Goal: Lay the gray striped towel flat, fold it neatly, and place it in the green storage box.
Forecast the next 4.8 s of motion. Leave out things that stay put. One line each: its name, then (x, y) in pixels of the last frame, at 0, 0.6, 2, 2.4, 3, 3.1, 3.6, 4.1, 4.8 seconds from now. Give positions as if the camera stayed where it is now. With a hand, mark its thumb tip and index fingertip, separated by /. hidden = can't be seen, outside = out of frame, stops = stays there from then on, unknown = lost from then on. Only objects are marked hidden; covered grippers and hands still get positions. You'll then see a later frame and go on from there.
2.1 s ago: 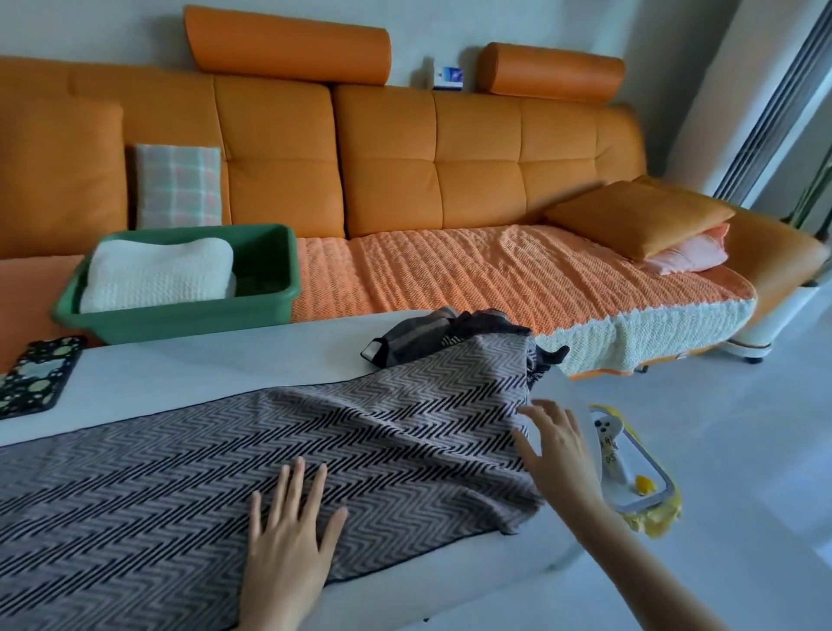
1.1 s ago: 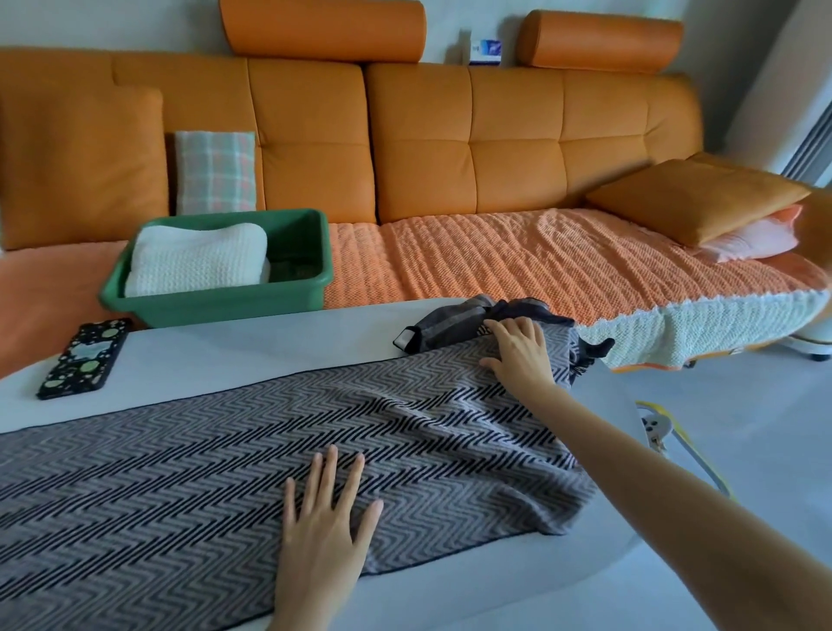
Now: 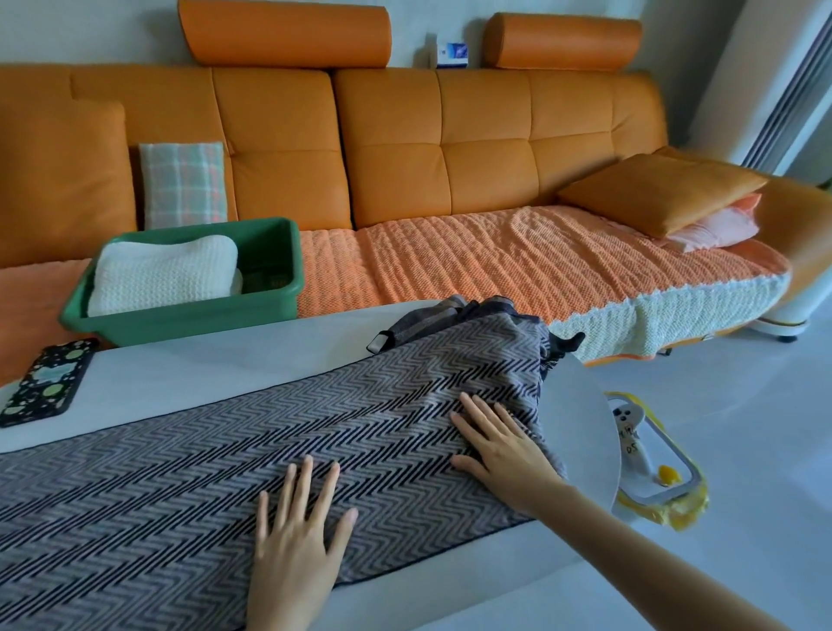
gray and navy striped towel: (299, 462) (301, 461) (292, 477) (190, 519) (180, 533) (188, 534) (176, 535) (71, 548) (41, 583)
left hand: (350, 507)/(331, 475) (353, 512)/(328, 454) (311, 452)/(296, 425) (245, 465)/(258, 473) outside outside outside outside outside
right hand: (447, 454)/(450, 405) (467, 335)/(464, 329) (368, 291)/(368, 299) (217, 339)/(225, 346) (165, 477)/(152, 454) (202, 460)/(149, 453) (174, 439)/(171, 443) outside outside

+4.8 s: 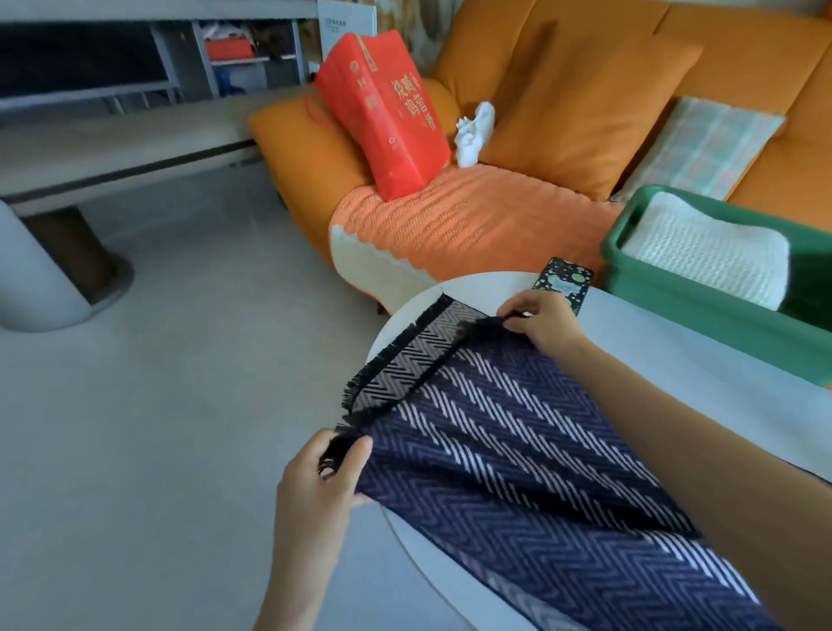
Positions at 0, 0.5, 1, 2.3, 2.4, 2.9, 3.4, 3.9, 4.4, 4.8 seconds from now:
gray and navy striped towel: (572, 501) (532, 474) (546, 488) (681, 523) (675, 527) (702, 550) (695, 558) (636, 537) (607, 514) (596, 512)
left hand: (365, 438)/(370, 446) (326, 416)/(333, 419) (331, 419)/(314, 392) (613, 598)/(615, 571) (615, 614)/(619, 577) outside outside (652, 504)/(658, 465) (637, 389)/(647, 375) (625, 379)/(634, 379)
right hand: (505, 326)/(500, 317) (469, 299)/(471, 285) (471, 298)/(472, 289) outside/(712, 620) outside outside outside (768, 466)/(756, 447) (775, 447)/(790, 453) (779, 443)/(782, 448)

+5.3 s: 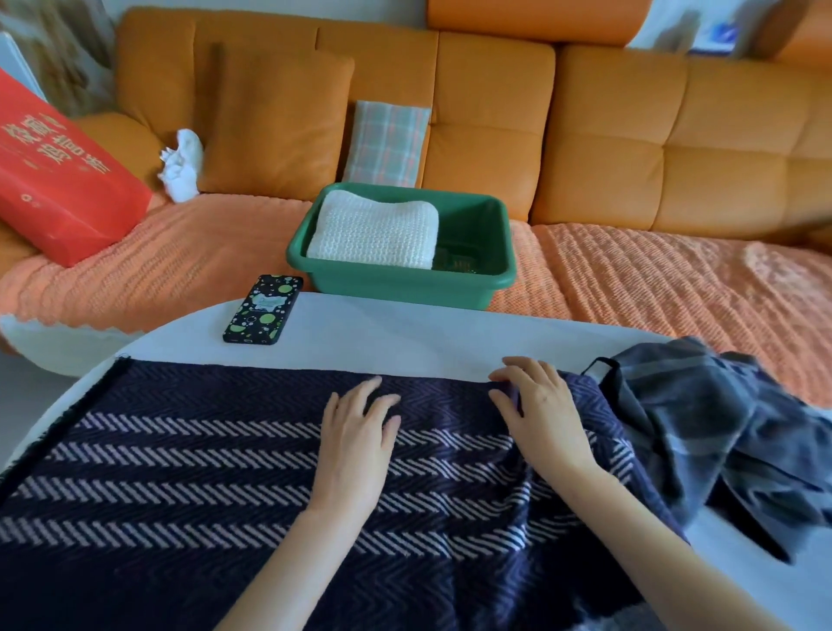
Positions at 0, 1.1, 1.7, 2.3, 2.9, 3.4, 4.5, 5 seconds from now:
gray and navy striped towel: (351, 494) (398, 538) (413, 543) (422, 551) (404, 523) (425, 512) (411, 515) (413, 517)
left hand: (394, 422)/(392, 401) outside outside outside (536, 542)/(483, 502) (537, 548)/(484, 497) (540, 548)/(492, 492) (544, 547)/(494, 489)
right hand: (494, 388)/(492, 374) outside outside/(770, 621) outside (631, 422)/(654, 401) (765, 406)/(771, 418) (536, 393)/(539, 389) (523, 393)/(525, 388)

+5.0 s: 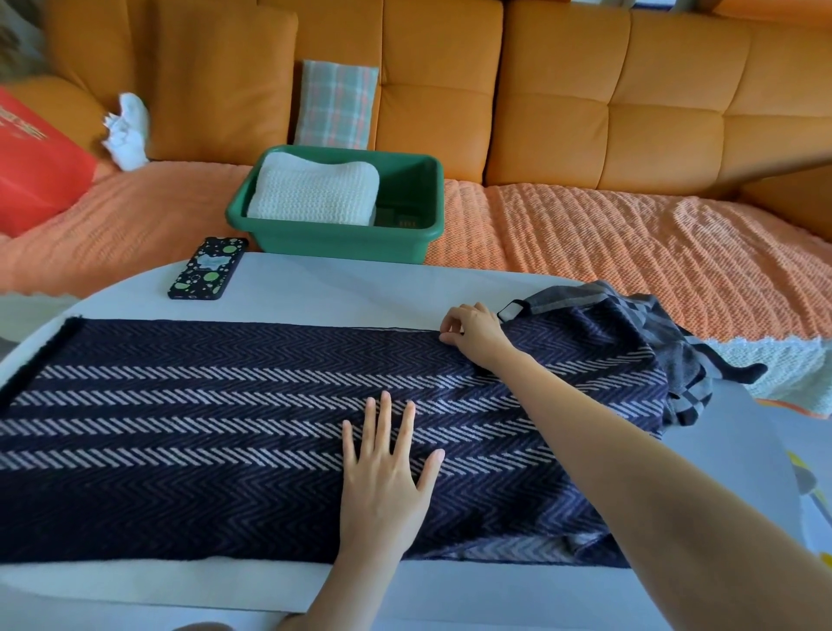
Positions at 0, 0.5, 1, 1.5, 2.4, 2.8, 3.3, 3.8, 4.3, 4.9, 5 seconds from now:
gray and navy striped towel: (338, 436) (335, 435) (355, 436) (368, 451) (362, 441) (373, 444) (398, 444) (393, 438) (409, 444) stops
left hand: (438, 446)/(406, 409) (437, 447)/(407, 404) (547, 511)/(529, 473) (577, 485)/(582, 479) (467, 443)/(470, 441) (472, 453)/(475, 451) (553, 514)/(566, 512) (564, 533)/(565, 535) (565, 547)/(569, 531) (569, 550)/(561, 562) (583, 532)/(553, 551)
right hand: (442, 332)/(445, 329) (463, 335)/(464, 320) (624, 525)/(644, 515) (608, 473)/(612, 470) (602, 460)/(600, 454) (688, 435)/(681, 427) outside/(829, 475) (728, 501)/(730, 478) (798, 523)/(796, 508) (814, 544)/(793, 523) (819, 560)/(781, 537)

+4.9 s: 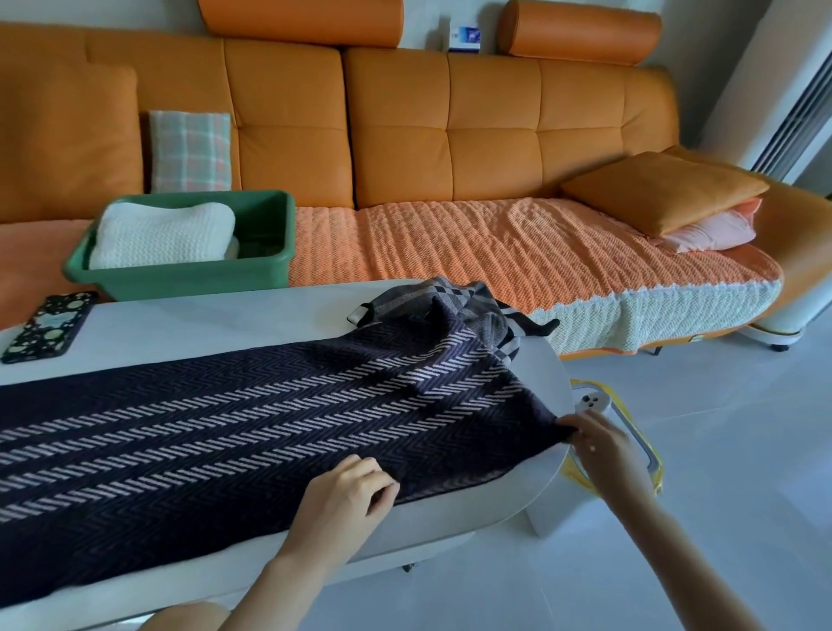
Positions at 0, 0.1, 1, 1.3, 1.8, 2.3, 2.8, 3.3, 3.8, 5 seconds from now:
gray and navy striped towel: (260, 436) (260, 437) (280, 429) (282, 429) (269, 433) (245, 441) (248, 442) (245, 441) (254, 439) (256, 437)
left hand: (394, 489)/(389, 500) (393, 469)/(381, 494) (387, 443)/(372, 412) (387, 442)/(372, 410) (387, 440)/(371, 415) (329, 431)/(316, 412) (329, 439)/(313, 425) (329, 438)/(312, 422) (333, 444)/(315, 420) (419, 504)/(419, 480)
right hand: (574, 437)/(558, 426) (582, 448)/(557, 439) (461, 300)/(466, 308) (454, 304)/(477, 316) (431, 324)/(438, 339) (411, 369)/(420, 362) (422, 351)/(422, 364) (449, 343)/(443, 347) (485, 305)/(496, 333) (494, 453)/(487, 433)

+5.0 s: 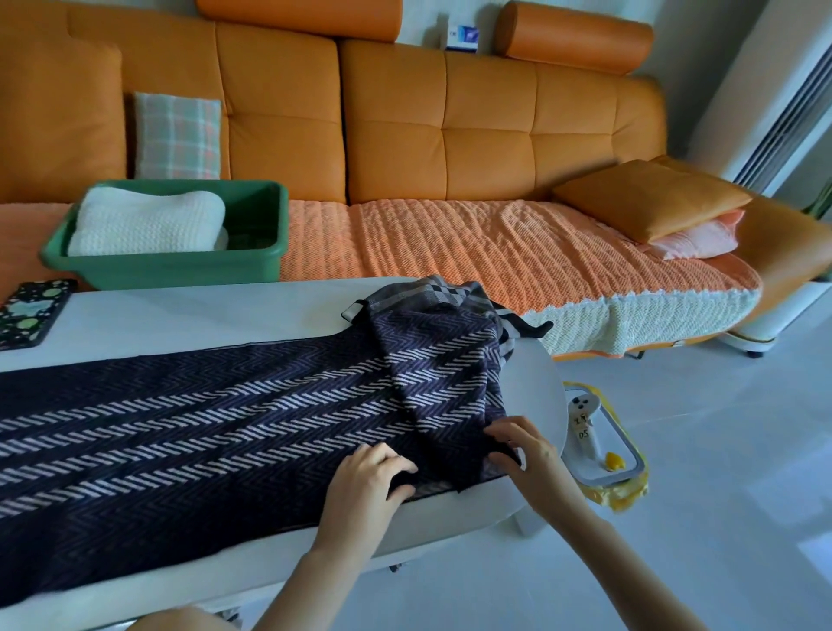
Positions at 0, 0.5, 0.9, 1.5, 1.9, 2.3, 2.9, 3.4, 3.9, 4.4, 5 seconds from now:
left hand: (414, 506)/(415, 481) (410, 487)/(410, 483) (409, 490)/(411, 482) (413, 490)/(409, 486) (416, 496)/(415, 476) (386, 508)/(410, 487) (371, 534)/(399, 514) (380, 549)/(414, 506) (412, 521)/(415, 510) (420, 520)/(428, 494) (436, 517)/(434, 503)
right hand: (490, 454)/(483, 434) (540, 458)/(541, 455) (497, 453)/(494, 432) (539, 435)/(541, 438) (511, 458)/(510, 436) (515, 445)/(516, 449) (515, 458)/(516, 464) (451, 509)/(430, 476) (480, 501)/(465, 479) (477, 494)/(470, 478) (475, 462)/(474, 472)

